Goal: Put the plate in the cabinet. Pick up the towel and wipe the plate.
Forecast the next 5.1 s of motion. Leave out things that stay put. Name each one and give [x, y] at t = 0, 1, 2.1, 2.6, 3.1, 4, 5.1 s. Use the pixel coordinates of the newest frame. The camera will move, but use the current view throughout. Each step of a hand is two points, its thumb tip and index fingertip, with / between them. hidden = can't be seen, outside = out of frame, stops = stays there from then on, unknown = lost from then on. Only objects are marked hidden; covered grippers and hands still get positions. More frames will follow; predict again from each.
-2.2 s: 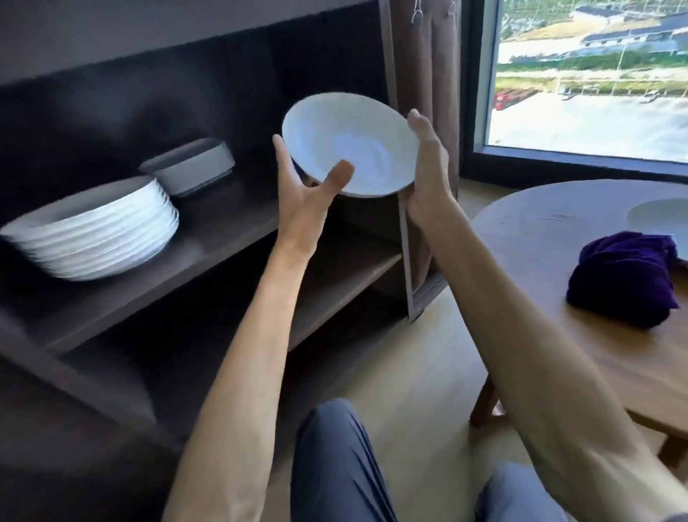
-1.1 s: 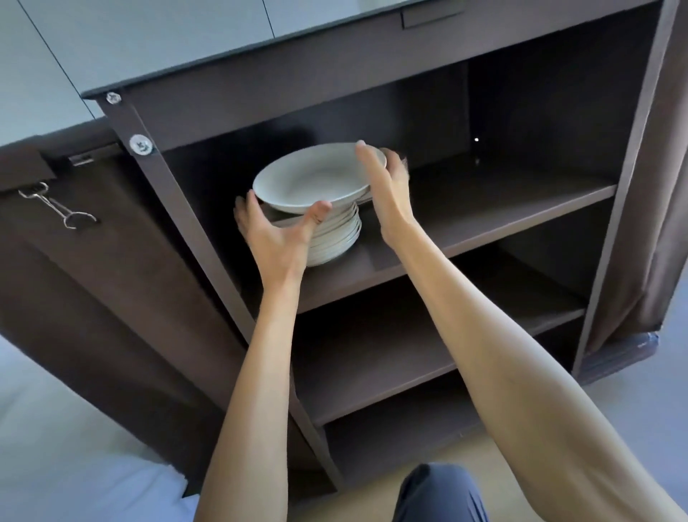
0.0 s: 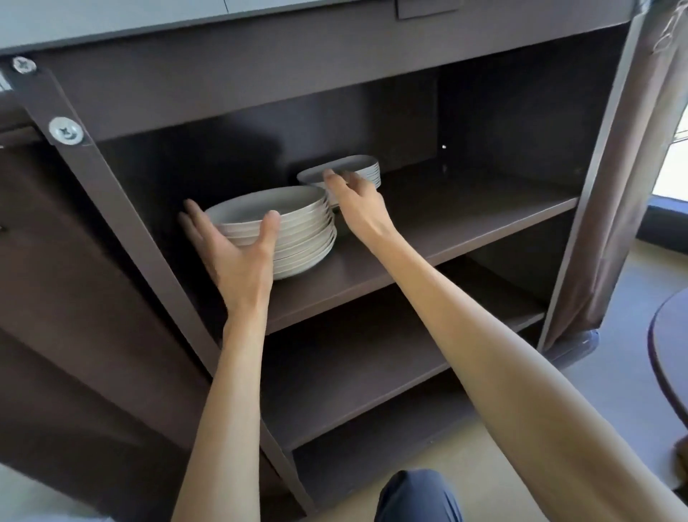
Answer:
left hand: [273, 214]/[195, 202] outside outside outside outside outside outside
right hand: [325, 174]/[335, 176] outside outside outside outside outside outside

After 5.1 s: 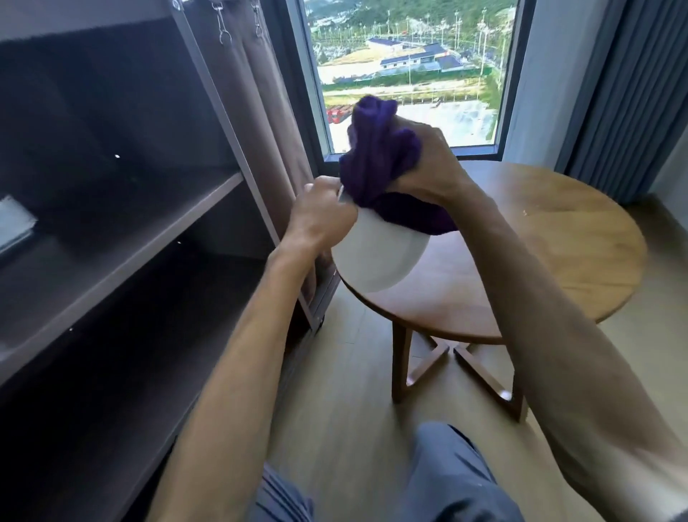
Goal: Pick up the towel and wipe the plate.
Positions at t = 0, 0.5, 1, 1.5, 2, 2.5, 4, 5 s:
white round plate: [381, 239] [372, 230] [378, 214] [408, 183] [420, 165] [448, 181] [401, 206] [358, 205]
purple towel: [382, 164] [408, 211] [424, 192] [425, 218] [455, 186] [412, 154] [408, 192] [446, 223]
left hand: [345, 204]/[351, 214] [347, 250]/[336, 193] [361, 221]/[364, 184] [377, 224]/[380, 194] [409, 216]/[394, 166] [396, 175]/[409, 169] [385, 188]/[383, 176] [333, 217]/[339, 202]
right hand: [372, 177]/[382, 151] [397, 202]/[406, 190] [411, 184]/[421, 168] [421, 205]/[425, 201] [444, 170]/[447, 165] [420, 142]/[405, 138] [406, 171]/[405, 162] [443, 153]/[441, 156]

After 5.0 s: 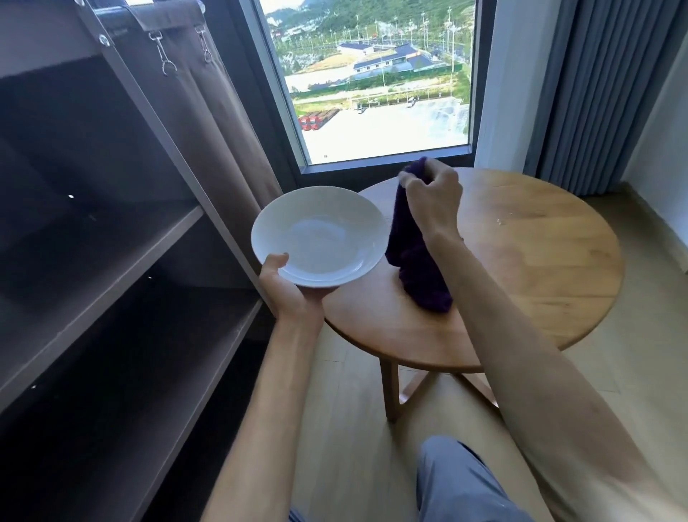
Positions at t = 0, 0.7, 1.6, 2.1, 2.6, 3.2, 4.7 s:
white round plate: [320, 237] [340, 213] [344, 189] [352, 192] [350, 207] [347, 195] [335, 231]
purple towel: [415, 248] [389, 249] [396, 245] [397, 246] [398, 250] [397, 244] [394, 250]
left hand: [294, 254]/[301, 235] [322, 252]/[324, 219] [340, 238]/[310, 216] [339, 243]/[319, 218] [324, 255]/[316, 224] [329, 230]/[305, 205] [324, 261]/[294, 232]
right hand: [404, 176]/[403, 179] [373, 225]/[376, 225] [363, 212]/[367, 214] [375, 209]/[377, 209] [371, 222]/[373, 220] [370, 210]/[373, 212] [367, 226]/[373, 226]

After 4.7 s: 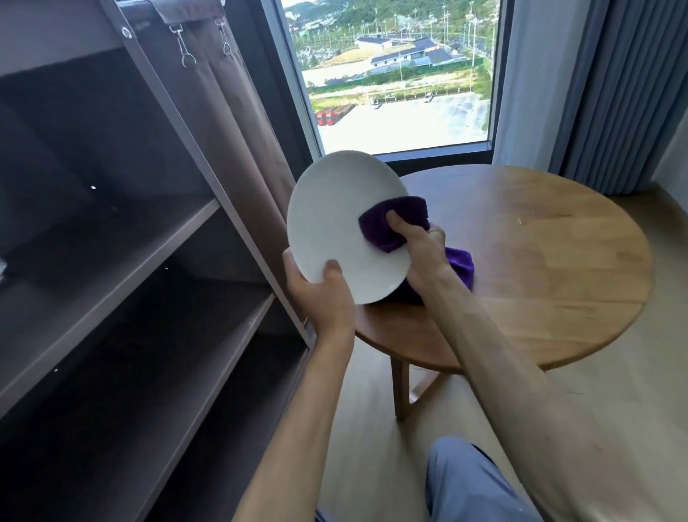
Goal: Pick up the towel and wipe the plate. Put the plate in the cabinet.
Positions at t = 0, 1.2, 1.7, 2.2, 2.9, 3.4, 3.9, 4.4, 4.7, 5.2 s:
white round plate: [350, 227] [329, 220] [250, 239] outside outside outside outside outside outside outside
purple towel: [411, 248] [432, 278] [432, 278] [432, 278] hidden hidden hidden hidden hidden hidden
left hand: [338, 257]/[309, 227] [288, 243]/[290, 206] [249, 271]/[158, 215] outside outside outside outside outside outside outside
right hand: [382, 223]/[389, 222] [422, 212]/[440, 199] [327, 250]/[315, 231] [53, 199]/[16, 223] outside outside outside outside outside outside

